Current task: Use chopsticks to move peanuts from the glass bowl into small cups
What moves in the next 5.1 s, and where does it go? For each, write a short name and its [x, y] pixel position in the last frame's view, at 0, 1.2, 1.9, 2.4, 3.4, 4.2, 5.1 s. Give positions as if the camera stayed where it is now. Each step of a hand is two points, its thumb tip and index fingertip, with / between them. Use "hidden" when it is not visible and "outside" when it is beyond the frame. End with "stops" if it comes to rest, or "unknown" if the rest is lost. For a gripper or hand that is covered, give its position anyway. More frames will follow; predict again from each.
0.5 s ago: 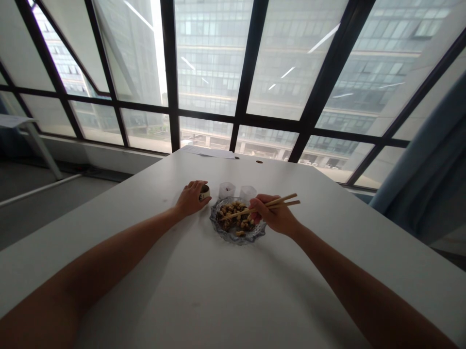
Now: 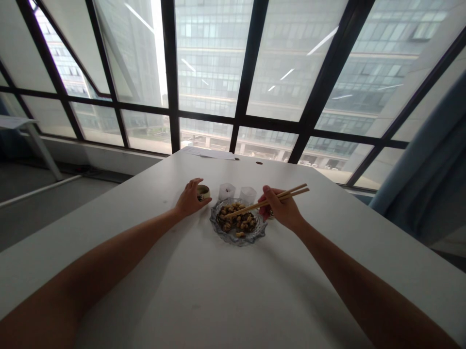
pair of wooden chopsticks: [265, 203] [279, 193] [277, 201] [272, 189] [269, 208] [263, 209] [260, 210]
left hand: [209, 198]/[204, 181] [211, 195]/[201, 181] [232, 194]/[235, 174] [233, 194]/[231, 175] [210, 196]/[207, 186] stops
right hand: [262, 186]/[260, 203] [279, 175]/[272, 193] [270, 190]/[264, 198] [267, 175]/[262, 190] [252, 203]/[261, 216] [248, 206]/[255, 215] [246, 205]/[251, 214]

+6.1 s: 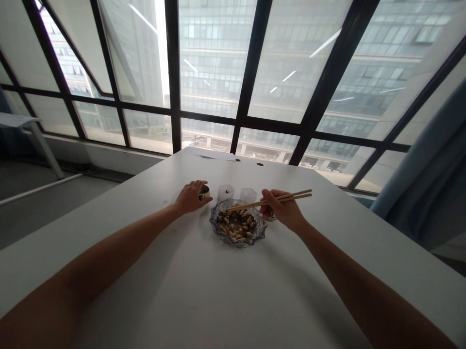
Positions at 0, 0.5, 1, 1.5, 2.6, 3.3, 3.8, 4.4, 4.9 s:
pair of wooden chopsticks: [269, 202] [324, 181] [333, 183] [320, 193] [269, 209] [272, 204] [266, 207] [277, 211] [289, 238]
ceramic cup with black characters: [270, 215] [270, 215] [280, 211] [281, 211] hidden hidden hidden [271, 209] [271, 209]
left hand: [210, 198]/[208, 185] [261, 210]/[257, 193] [275, 222]/[273, 200] [275, 222]/[273, 202] [209, 193]/[205, 185] [208, 194]/[205, 184] [208, 194]/[204, 184] [208, 195]/[206, 185] [207, 199]/[198, 181]
right hand: [262, 190]/[262, 203] [315, 164]/[310, 180] [313, 170]/[319, 186] [304, 180]/[308, 197] [255, 201]/[257, 215] [260, 194]/[264, 208] [252, 202]/[257, 213] [275, 200]/[270, 210] [283, 228]/[277, 236]

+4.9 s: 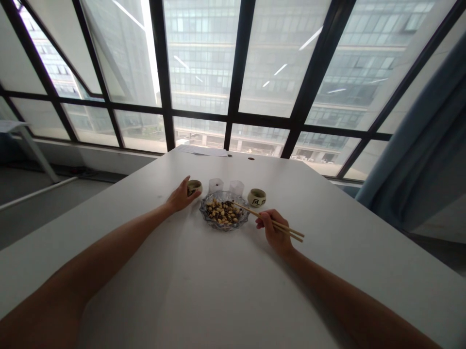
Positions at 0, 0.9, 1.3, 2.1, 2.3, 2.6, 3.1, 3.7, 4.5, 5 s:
pair of wooden chopsticks: [269, 220] [271, 218] [268, 221] [269, 224] [269, 223] [291, 213] [294, 211] [293, 213] [267, 199] [264, 192]
left hand: [199, 192]/[190, 176] [196, 201]/[184, 186] [196, 200]/[188, 185] [196, 201]/[190, 186] [196, 194]/[189, 180] [236, 190]/[231, 177] [258, 208]/[257, 191] [261, 207]/[257, 189] [201, 187]/[196, 175] [204, 189]/[192, 176]
right hand: [262, 212]/[260, 219] [264, 211]/[262, 217] [260, 214]/[259, 220] [261, 214]/[260, 221] [262, 216]/[260, 221] [286, 201]/[280, 207] [292, 201]/[286, 207] [287, 202]/[283, 210] [260, 182]/[262, 204] [251, 183]/[255, 196]

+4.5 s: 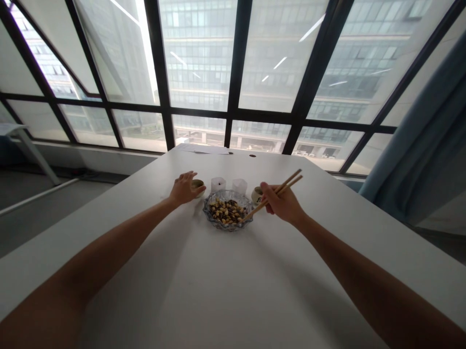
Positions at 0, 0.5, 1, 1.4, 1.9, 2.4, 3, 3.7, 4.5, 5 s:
pair of wooden chopsticks: [272, 198] [268, 190] [258, 198] [268, 190] [269, 189] [280, 184] [282, 184] [260, 183] [258, 192] [254, 195]
left hand: [202, 187]/[197, 174] [205, 188]/[193, 175] [207, 189]/[195, 177] [207, 191]/[197, 179] [207, 194]/[201, 180] [206, 190]/[197, 179] [212, 186]/[205, 172] [219, 186]/[222, 168] [221, 186]/[217, 173] [204, 189]/[193, 174]
right hand: [265, 181]/[266, 203] [255, 181]/[259, 194] [246, 194]/[255, 205] [260, 178]/[261, 191] [266, 174]/[268, 186] [280, 170]/[281, 181] [280, 169]/[277, 183] [256, 172]/[252, 183] [248, 182]/[250, 196] [244, 186]/[246, 199]

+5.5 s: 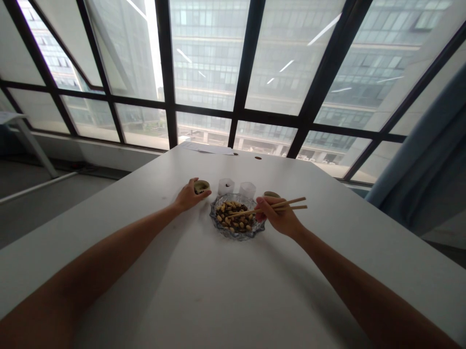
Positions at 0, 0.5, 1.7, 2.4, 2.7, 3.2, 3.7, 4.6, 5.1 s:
pair of wooden chopsticks: [267, 208] [269, 209] [262, 213] [261, 215] [267, 203] [275, 198] [300, 187] [314, 183] [327, 187]
left hand: [210, 192]/[198, 179] [210, 192]/[199, 179] [210, 192]/[199, 180] [210, 192]/[200, 181] [210, 194]/[201, 181] [209, 193]/[199, 180] [214, 184]/[204, 170] [237, 186]/[234, 170] [269, 213]/[273, 195]
right hand: [258, 198]/[258, 214] [258, 197]/[257, 213] [253, 203]/[250, 215] [250, 206]/[252, 221] [269, 185]/[264, 201] [278, 182]/[273, 195] [304, 169]/[299, 184] [323, 162]/[313, 181] [336, 167]/[331, 186]

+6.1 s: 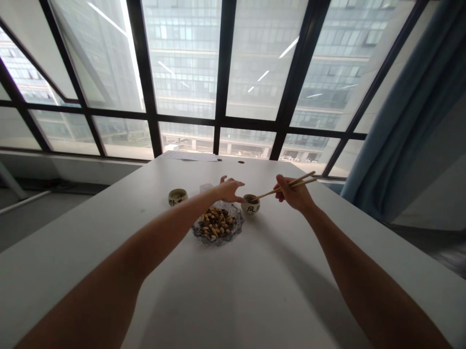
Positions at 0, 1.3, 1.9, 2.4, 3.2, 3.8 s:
pair of wooden chopsticks: [287, 186] [273, 189] [281, 190] [260, 201] [244, 208] [245, 207]
left hand: [245, 203]/[244, 186] [189, 199]/[186, 190] stops
right hand: [277, 175]/[275, 189] [271, 172]/[266, 189] [269, 179]/[271, 193] [248, 184]/[253, 205] [227, 204]/[239, 214] [229, 206]/[239, 212]

